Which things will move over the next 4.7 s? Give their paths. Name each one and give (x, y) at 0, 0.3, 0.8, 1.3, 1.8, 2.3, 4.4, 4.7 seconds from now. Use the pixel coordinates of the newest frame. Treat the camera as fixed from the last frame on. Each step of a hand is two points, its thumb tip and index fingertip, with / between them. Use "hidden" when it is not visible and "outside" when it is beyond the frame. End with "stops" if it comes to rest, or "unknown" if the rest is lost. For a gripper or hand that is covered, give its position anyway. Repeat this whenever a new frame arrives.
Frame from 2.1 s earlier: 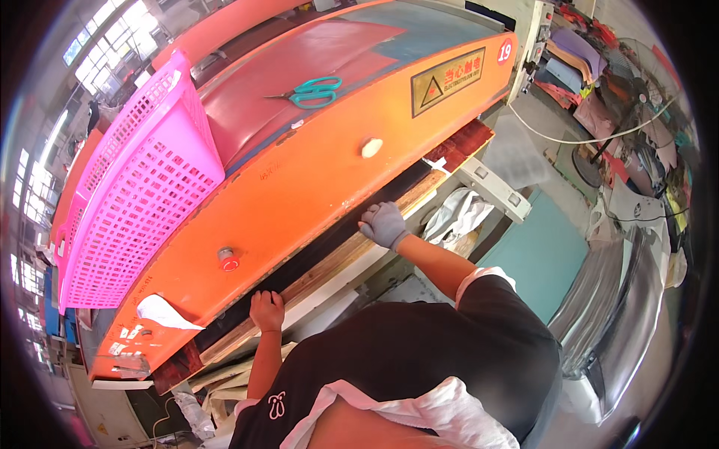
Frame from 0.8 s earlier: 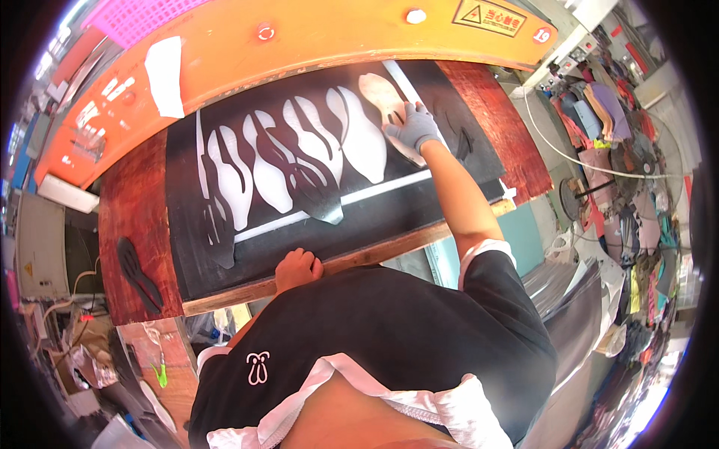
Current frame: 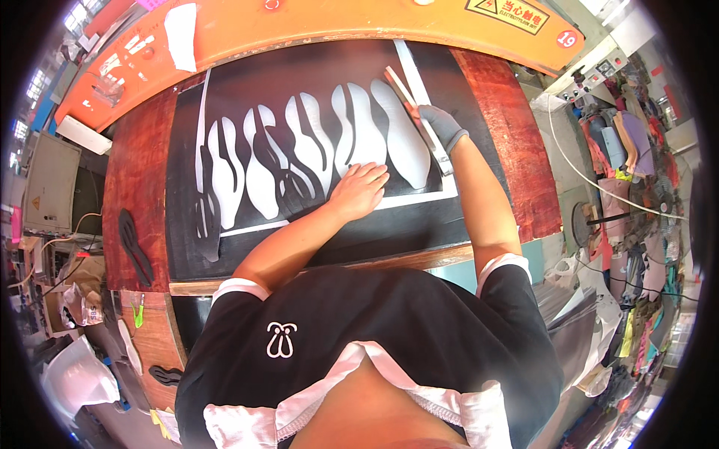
metal sole-shaped cutting die: (415, 118) (421, 116) (419, 117) (424, 117) (421, 118) (473, 123) stops
bunch of black sole cutouts: hidden hidden (405, 129) (343, 138) (319, 191) (316, 187) (261, 189) (240, 196)
left hand: (380, 192)/(385, 176) (412, 159)/(401, 153) (437, 144)/(433, 158) (316, 159)/(323, 168) (319, 210)/(322, 225) (335, 203)/(342, 211) (272, 237)/(275, 246) (247, 230)/(259, 236)
right hand: (410, 112)/(404, 111) (416, 107)/(407, 104) (418, 106)/(406, 105) (423, 103)/(412, 102) (417, 106)/(411, 103) (465, 123)/(474, 116) (309, 247)/(284, 223) (280, 219)/(263, 210)

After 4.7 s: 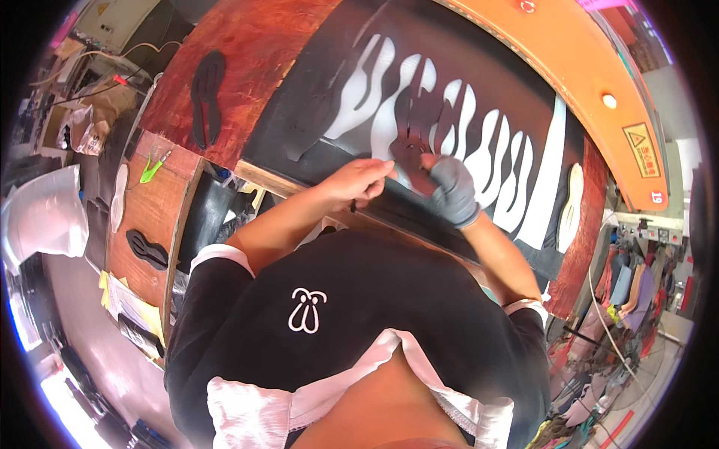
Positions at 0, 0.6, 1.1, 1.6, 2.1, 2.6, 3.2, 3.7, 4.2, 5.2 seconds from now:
bunch of black sole cutouts: (416, 135) (318, 96) (278, 11) (195, 45) (198, 83) (214, 93) stops
left hand: (388, 166)/(389, 178) (298, 152)/(294, 144) (265, 143)/(261, 135) (248, 94)/(206, 74) (184, 78)/(203, 63) (197, 116)/(200, 117) (271, 107)/(278, 98) (401, 176)/(418, 150) (470, 215)/(492, 192) (483, 219)/(501, 194)
right hand: (429, 180)/(426, 162) (323, 135)/(311, 115) outside (201, 41)/(213, 22) (210, 44)/(214, 49) (224, 55)/(231, 62) (274, 130)/(274, 132) (533, 240)/(527, 238) (551, 217)/(569, 219) (585, 216)/(580, 201)

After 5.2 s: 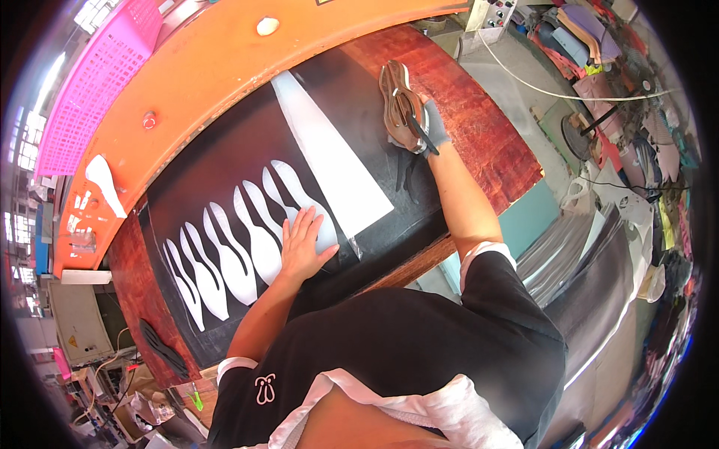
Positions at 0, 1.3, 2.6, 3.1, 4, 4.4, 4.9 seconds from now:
metal sole-shaped cutting die: (402, 108) (406, 129) (448, 164) (456, 176) (435, 179) (488, 201) (492, 188)
left hand: (333, 247)/(319, 216) (332, 239)/(319, 215) (375, 244)/(380, 221) (413, 248)/(426, 222) (357, 219)/(352, 197) (396, 129)/(371, 116) (397, 127)/(380, 108)
right hand: (417, 96)/(395, 96) (426, 111)/(398, 109) (475, 164)/(432, 138) (493, 179)/(437, 146) (463, 164)/(429, 158) (513, 206)/(480, 185) (509, 196)/(477, 175)

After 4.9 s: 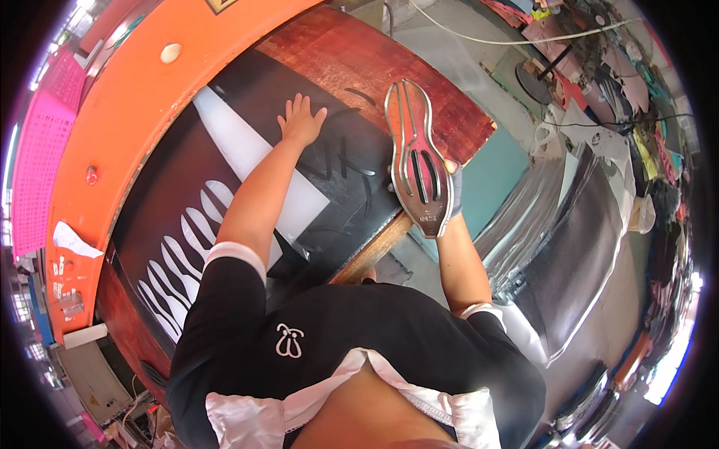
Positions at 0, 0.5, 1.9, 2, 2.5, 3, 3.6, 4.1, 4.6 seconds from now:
left hand: (325, 113)/(306, 98) (348, 183)/(339, 154) (340, 225)/(338, 218) (344, 220)/(341, 212) (332, 186)/(327, 182) (318, 188)/(317, 179) (357, 104)/(342, 83) (359, 162)/(359, 141) (371, 224)/(369, 192)

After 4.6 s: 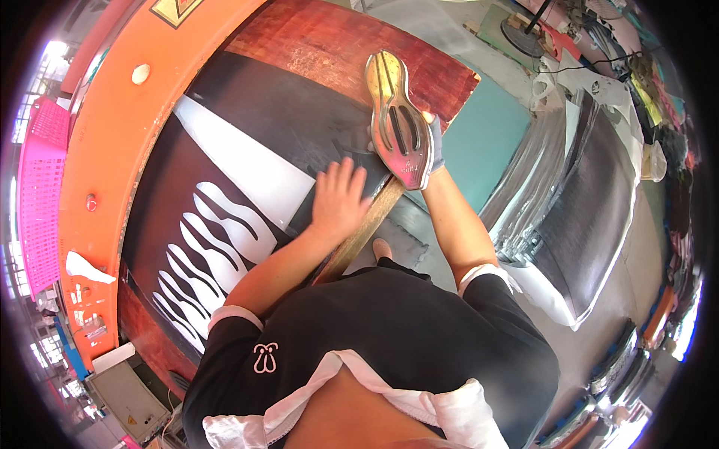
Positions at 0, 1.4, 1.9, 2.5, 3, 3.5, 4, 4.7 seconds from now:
metal sole-shaped cutting die: (399, 120) (257, 99) stops
large black sheet with sole-shaped holes: (180, 208) (180, 208) (187, 228) (194, 224) (199, 255) (202, 231) (232, 241) (241, 262)
left hand: (364, 198)/(355, 165) (346, 265)/(337, 253) (201, 319)/(186, 323) (188, 356)/(196, 359) (184, 353)/(190, 349) (173, 326)/(175, 330) (196, 339)/(197, 340) (192, 356)/(190, 347)
right hand: (424, 112)/(387, 109) (264, 107)/(272, 79) (260, 157)/(260, 145) (253, 167)/(261, 168) (298, 227)/(303, 224) (236, 221)/(249, 210) (333, 291)/(341, 283) (319, 302)/(319, 282)

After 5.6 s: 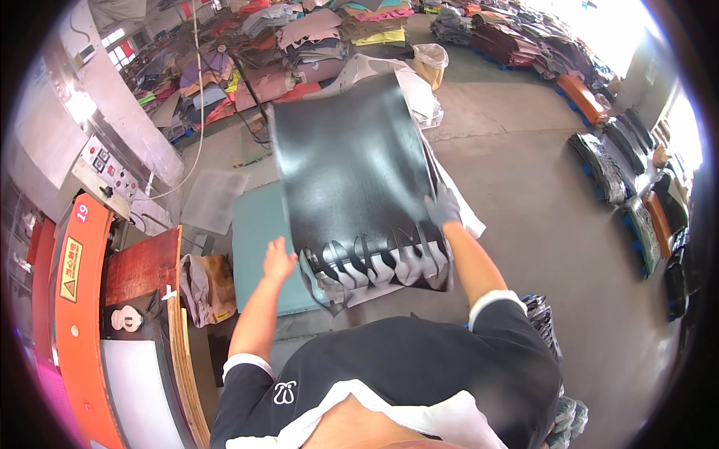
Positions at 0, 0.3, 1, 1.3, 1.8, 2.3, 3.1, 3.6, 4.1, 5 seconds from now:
large black sheet with sole-shaped holes: (354, 180) (364, 184) (344, 189) (345, 200) (331, 178) stops
white leather hide with holes: (376, 73) (376, 73) (376, 73) (376, 73) (376, 73) (376, 73) (376, 73) (376, 73) (364, 67) (376, 58)
gray leather scrap: hidden hidden hidden hidden (385, 66) (385, 66) (385, 66) (385, 66) (385, 66) (393, 26)
left hand: (294, 257)/(281, 238) (336, 284)/(332, 268) (434, 224)/(419, 210) (433, 227)/(417, 214) (425, 228)/(412, 224) (438, 136)/(431, 138) (381, 90)/(381, 94) (363, 90)/(365, 97) (376, 81)/(379, 82) (401, 65)/(406, 68)
right hand: (428, 198)/(441, 186) (477, 312)/(480, 312) (549, 281)/(548, 283) (550, 219)/(549, 221) (529, 176)/(529, 179) (512, 148)/(510, 149) (446, 90)/(447, 93) (443, 94)/(446, 98) (417, 79)/(420, 85) (390, 13)/(388, 15)

